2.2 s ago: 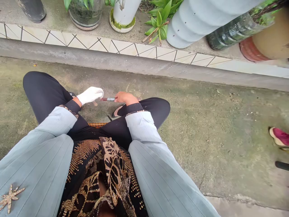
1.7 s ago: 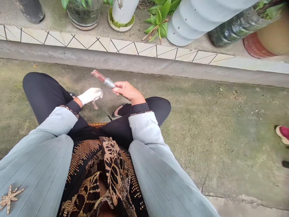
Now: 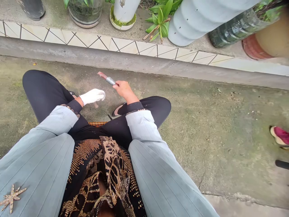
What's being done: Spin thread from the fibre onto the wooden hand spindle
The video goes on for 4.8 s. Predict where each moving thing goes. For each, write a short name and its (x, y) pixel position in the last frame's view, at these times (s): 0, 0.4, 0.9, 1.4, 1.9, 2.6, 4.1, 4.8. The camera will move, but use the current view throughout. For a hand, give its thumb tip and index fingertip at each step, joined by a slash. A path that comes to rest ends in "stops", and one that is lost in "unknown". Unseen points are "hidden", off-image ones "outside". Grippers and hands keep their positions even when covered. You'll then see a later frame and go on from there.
wooden spindle wound with grey thread: (111, 81) (107, 108) (119, 75) (108, 101) (115, 79) (107, 103) (107, 105) (110, 84)
pinkish-grey strip of fibre: (96, 104) (95, 105) (103, 96) (98, 101) (101, 100) (94, 105) (89, 107) (93, 106)
right hand: (114, 87)/(114, 88) (112, 110)/(114, 109) (118, 79)/(118, 82) (112, 103)/(112, 104) (115, 84)/(117, 87) (113, 106)/(113, 107) (112, 108)/(114, 107) (112, 90)/(114, 92)

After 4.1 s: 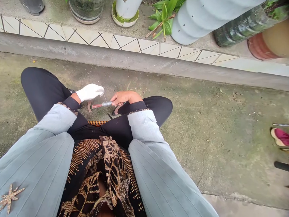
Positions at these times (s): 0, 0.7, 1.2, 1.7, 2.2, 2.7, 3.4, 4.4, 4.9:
wooden spindle wound with grey thread: (107, 104) (111, 83) (111, 100) (118, 74) (110, 82) (111, 83) (113, 80) (109, 82) (107, 95)
pinkish-grey strip of fibre: (89, 105) (93, 105) (92, 106) (92, 105) (92, 107) (94, 105) (92, 106) (95, 105) (95, 103)
left hand: (100, 94)/(100, 96) (105, 94)/(103, 98) (103, 97)/(102, 100) (104, 91)/(102, 94) (104, 95)/(103, 99) (104, 89)/(104, 93) (104, 95)/(102, 98) (105, 93)/(102, 97) (100, 93)/(99, 97)
right hand: (112, 107)/(115, 107) (112, 89)/(115, 91) (115, 102)/(116, 103) (118, 79)/(120, 84) (113, 87)/(113, 89) (113, 92)/(114, 94) (115, 85)/(115, 87) (113, 88)/(111, 90) (112, 99)/(114, 99)

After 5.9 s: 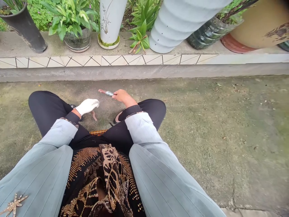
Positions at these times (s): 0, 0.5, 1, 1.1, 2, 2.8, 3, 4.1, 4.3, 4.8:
wooden spindle wound with grey thread: (110, 94) (104, 99) (105, 89) (108, 96) (103, 93) (104, 91) (105, 88) (111, 84) (109, 89) (103, 113)
left hand: (97, 105)/(97, 107) (98, 101)/(98, 104) (99, 104)/(100, 106) (99, 106)/(99, 108) (100, 105)/(101, 108) (101, 100)/(100, 103) (103, 103)/(102, 106) (102, 106)/(102, 109) (102, 107)/(102, 110) (97, 103)/(98, 106)
right hand: (113, 98)/(114, 99) (108, 104)/(107, 104) (108, 94)/(108, 97) (110, 100)/(111, 102) (105, 97)/(107, 99) (106, 95)/(108, 97) (106, 92)/(108, 94) (111, 89)/(113, 90) (112, 94)/(111, 95) (109, 114)/(107, 115)

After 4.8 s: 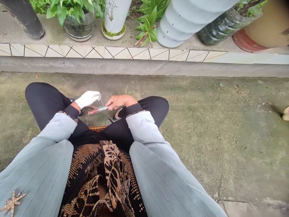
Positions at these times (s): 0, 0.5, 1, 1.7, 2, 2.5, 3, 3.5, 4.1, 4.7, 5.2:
wooden spindle wound with grey thread: (103, 108) (108, 85) (107, 109) (111, 80) (110, 84) (107, 104) (107, 93) (110, 88) (107, 91) (109, 88) (104, 108)
pinkish-grey strip of fibre: (93, 107) (96, 109) (97, 113) (101, 105) (99, 107) (91, 108) (95, 106) (97, 109) (92, 107) (96, 113) (95, 106)
left hand: (98, 98)/(99, 101) (103, 101)/(102, 105) (102, 105)/(100, 108) (105, 102)/(103, 105) (101, 102)/(101, 105) (99, 100)/(98, 103) (104, 100)/(103, 104) (102, 103)/(101, 106) (100, 97)/(100, 100) (102, 103)/(101, 105) (102, 97)/(101, 100)
right hand: (110, 110)/(107, 111) (112, 90)/(111, 91) (112, 110)/(112, 111) (110, 84)/(113, 86) (111, 88)/(112, 89) (110, 108)/(112, 107) (109, 98)/(109, 98) (113, 92)/(114, 94) (110, 97)/(110, 97) (112, 92)/(112, 94) (111, 110)/(109, 110)

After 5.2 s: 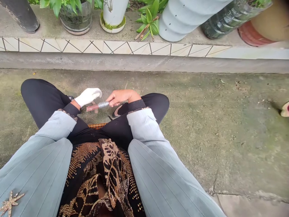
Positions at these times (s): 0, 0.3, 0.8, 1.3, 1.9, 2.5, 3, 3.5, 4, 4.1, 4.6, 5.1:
wooden spindle wound with grey thread: (103, 105) (116, 69) (108, 83) (105, 92) (110, 82) (104, 95) (112, 76) (106, 105) (112, 75) (111, 76) (106, 97) (113, 74)
pinkish-grey strip of fibre: (94, 104) (96, 102) (94, 110) (92, 106) (100, 97) (88, 103) (95, 105) (86, 107) (100, 93) (92, 105) (95, 108) (88, 107)
right hand: (110, 107)/(108, 107) (115, 75)/(116, 80) (112, 88)/(112, 89) (109, 97)/(109, 98) (113, 87)/(114, 88) (109, 100)/(107, 100) (112, 81)/(113, 84) (110, 108)/(111, 108) (111, 80)/(115, 84) (111, 80)/(116, 84) (110, 100)/(111, 100) (112, 78)/(116, 82)

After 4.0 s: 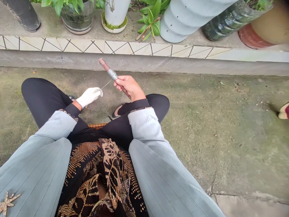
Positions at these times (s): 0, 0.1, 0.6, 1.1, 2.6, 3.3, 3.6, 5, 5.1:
wooden spindle wound with grey thread: (113, 75) (112, 76) (106, 97) (114, 74) (108, 90) (111, 77) (108, 88) (107, 91) (105, 105)
pinkish-grey strip of fibre: (101, 93) (93, 105) (95, 108) (88, 107) (97, 108) (92, 111) (91, 110) (90, 109) (88, 108)
right hand: (112, 80)/(116, 85) (112, 80)/(116, 84) (110, 100)/(111, 100) (113, 78)/(117, 83) (112, 93)/(113, 95) (111, 82)/(113, 84) (113, 92)/(113, 94) (111, 96)/(112, 96) (110, 108)/(111, 108)

